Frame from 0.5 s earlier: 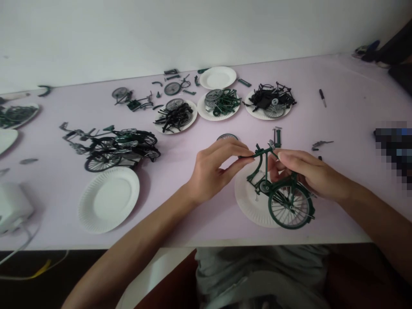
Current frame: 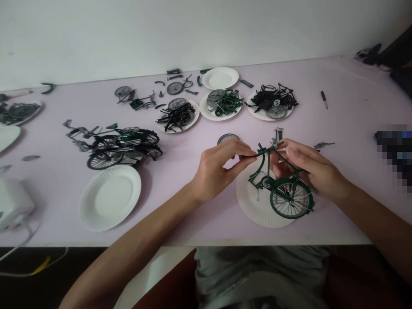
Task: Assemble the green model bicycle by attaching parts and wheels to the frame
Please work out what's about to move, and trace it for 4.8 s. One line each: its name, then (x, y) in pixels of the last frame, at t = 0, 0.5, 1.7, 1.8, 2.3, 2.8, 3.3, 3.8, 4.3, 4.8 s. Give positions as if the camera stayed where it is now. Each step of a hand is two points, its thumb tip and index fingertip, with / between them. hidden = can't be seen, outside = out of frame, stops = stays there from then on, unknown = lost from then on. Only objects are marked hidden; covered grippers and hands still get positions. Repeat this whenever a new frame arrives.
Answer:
green model bicycle frame with rear wheel: (281, 179) (281, 191) (292, 173) (299, 170) (293, 172) (283, 171) (275, 183) (274, 192) (275, 201) (278, 203)
spoked model bicycle wheel with green rim: (229, 140) (229, 140) (230, 143) (230, 141) (238, 142) (238, 145) (248, 153) (252, 160) (256, 165) (259, 168)
left hand: (257, 161)/(257, 158) (261, 171)/(263, 168) (231, 151)/(236, 137) (227, 147)/(234, 139) (248, 144)/(241, 147) (248, 139)/(239, 153) (258, 147)/(250, 155) (266, 154)/(257, 159) (266, 158)/(261, 163) (271, 166)/(258, 153)
right hand: (284, 149)/(278, 165) (277, 152)/(275, 165) (292, 128)/(289, 142) (297, 125)/(292, 139) (291, 130)/(286, 144) (287, 137)/(289, 146) (275, 148)/(280, 154) (268, 162)/(272, 163) (265, 172)/(274, 181) (266, 174)/(272, 181)

